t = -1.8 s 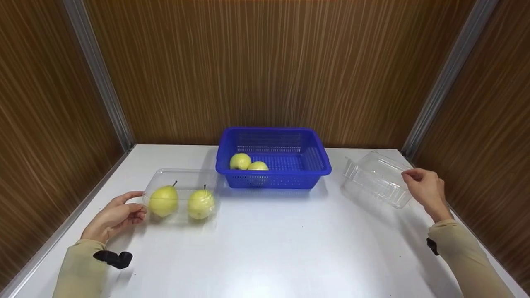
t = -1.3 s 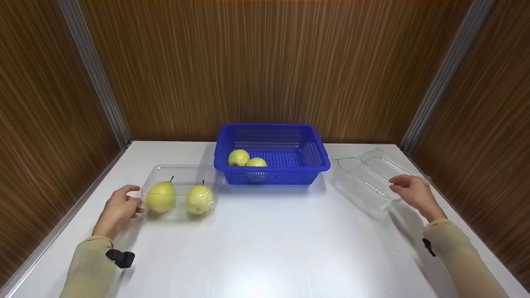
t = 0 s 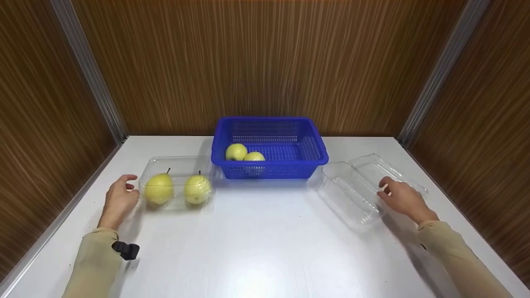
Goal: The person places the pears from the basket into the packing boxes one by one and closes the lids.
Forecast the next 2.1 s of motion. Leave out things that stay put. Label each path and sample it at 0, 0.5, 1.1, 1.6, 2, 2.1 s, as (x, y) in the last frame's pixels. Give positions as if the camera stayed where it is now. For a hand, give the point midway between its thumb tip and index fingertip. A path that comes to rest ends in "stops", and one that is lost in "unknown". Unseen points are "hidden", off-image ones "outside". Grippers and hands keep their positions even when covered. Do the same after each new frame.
clear plastic clamshell box: (370, 189) (360, 200) (340, 206) (322, 208) (315, 208) hidden
left hand: (141, 182) (140, 174) (166, 169) (204, 160) (235, 153) unknown
right hand: (382, 189) (364, 194) (342, 205) (323, 206) (317, 205) unknown

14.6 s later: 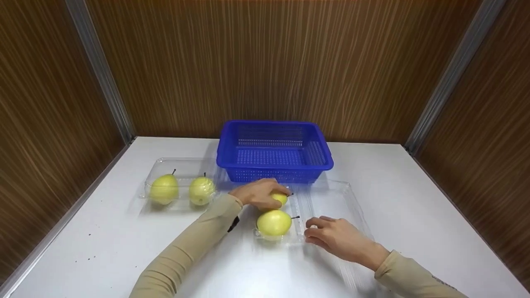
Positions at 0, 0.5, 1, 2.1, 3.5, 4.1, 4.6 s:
clear plastic clamshell box: (306, 213) (306, 213) (306, 213) (315, 217) (303, 216) (294, 213) (295, 216)
yellow pear: (277, 199) (273, 200) (272, 201) (275, 211) stops
left hand: (290, 198) (285, 192) (277, 191) (282, 199) (284, 201) (270, 186) (270, 178)
right hand: (311, 237) (311, 236) (315, 238) (361, 211) (313, 194) (281, 230) (276, 240)

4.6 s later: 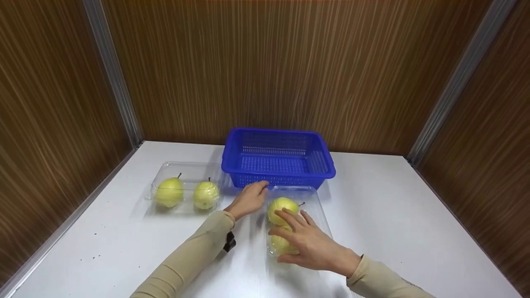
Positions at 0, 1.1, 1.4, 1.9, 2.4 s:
clear plastic clamshell box: (296, 222) (295, 220) (294, 215) (288, 209) (287, 209)
left hand: (273, 184) (263, 198) (261, 205) (256, 204) unknown
right hand: (278, 245) (296, 245) (310, 230) (323, 207) unknown

